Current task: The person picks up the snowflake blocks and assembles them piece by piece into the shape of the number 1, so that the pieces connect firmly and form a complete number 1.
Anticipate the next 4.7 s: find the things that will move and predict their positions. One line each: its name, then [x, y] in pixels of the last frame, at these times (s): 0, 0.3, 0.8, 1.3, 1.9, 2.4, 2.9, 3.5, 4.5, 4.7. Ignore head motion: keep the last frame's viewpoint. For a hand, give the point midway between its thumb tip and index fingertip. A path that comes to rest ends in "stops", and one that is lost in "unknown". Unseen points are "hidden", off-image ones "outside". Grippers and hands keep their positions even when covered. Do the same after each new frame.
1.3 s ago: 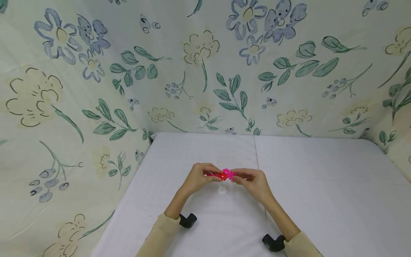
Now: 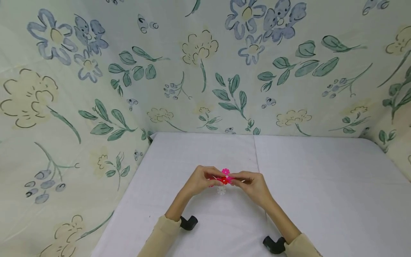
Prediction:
green, pink and red snowflake block chain: [215, 178] [214, 179] [212, 179] [212, 177] [203, 176] [199, 176] [198, 176] [199, 176] [206, 174] [206, 173]
pink snowflake block: [229, 179] [228, 178] [227, 179] [227, 180] [218, 178] [212, 178] [212, 178] [213, 178] [221, 178] [221, 177]
white snowflake block: [221, 190] [221, 190] [221, 190] [221, 190] [221, 190] [221, 190] [221, 191] [222, 191] [229, 179] [229, 178]
left hand: [228, 181] [229, 182] [229, 182] [229, 180] [220, 178] [214, 178] [214, 178] [215, 178] [222, 179] [223, 178]
right hand: [234, 180] [233, 179] [233, 180] [233, 179] [231, 185] [227, 189] [224, 191] [225, 193] [234, 178] [234, 178]

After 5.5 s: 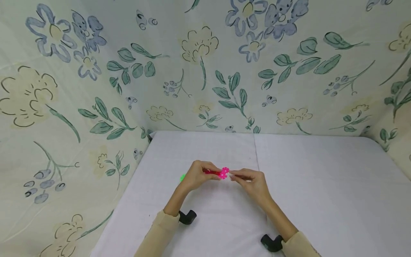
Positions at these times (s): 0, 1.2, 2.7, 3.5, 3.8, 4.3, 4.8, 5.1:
green, pink and red snowflake block chain: [208, 171] [210, 176] [199, 172] [200, 172] [203, 172] [206, 173] [210, 173] [210, 174]
pink snowflake block: [223, 175] [222, 178] [209, 173] [210, 172] [213, 172] [217, 173] [220, 174] [220, 175]
white snowflake block: [229, 175] [226, 178] [214, 173] [216, 173] [219, 173] [222, 174] [226, 175] [226, 177]
pink snowflake block: [225, 170] [225, 170] [225, 170] [226, 173] [227, 174] [229, 174] [232, 175] [232, 177]
left hand: [225, 176] [228, 179] [216, 175] [218, 174] [221, 174] [225, 175] [229, 176] [228, 177]

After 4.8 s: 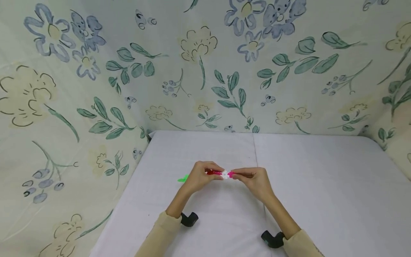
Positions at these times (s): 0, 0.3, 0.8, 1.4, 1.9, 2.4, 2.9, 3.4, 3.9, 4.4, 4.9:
green, pink and red snowflake block chain: [209, 172] [209, 173] [210, 174] [209, 174] [211, 174] [215, 181] [211, 190] [219, 187] [224, 188] [228, 188] [230, 189]
pink snowflake block: [220, 173] [220, 174] [219, 175] [220, 176] [220, 175] [223, 175] [226, 177] [228, 170] [231, 169] stops
white snowflake block: [225, 174] [225, 176] [225, 176] [226, 178] [226, 176] [229, 174] [232, 172] [231, 163] [233, 162] stops
pink snowflake block: [231, 174] [231, 176] [231, 176] [231, 178] [232, 176] [234, 172] [236, 168] [235, 157] stops
left hand: [228, 175] [228, 176] [228, 178] [227, 179] [229, 177] [229, 174] [231, 174] [233, 165] stops
right hand: [235, 175] [235, 176] [235, 177] [235, 179] [235, 176] [238, 173] [240, 168] [238, 166] [237, 168] [239, 166] [241, 167]

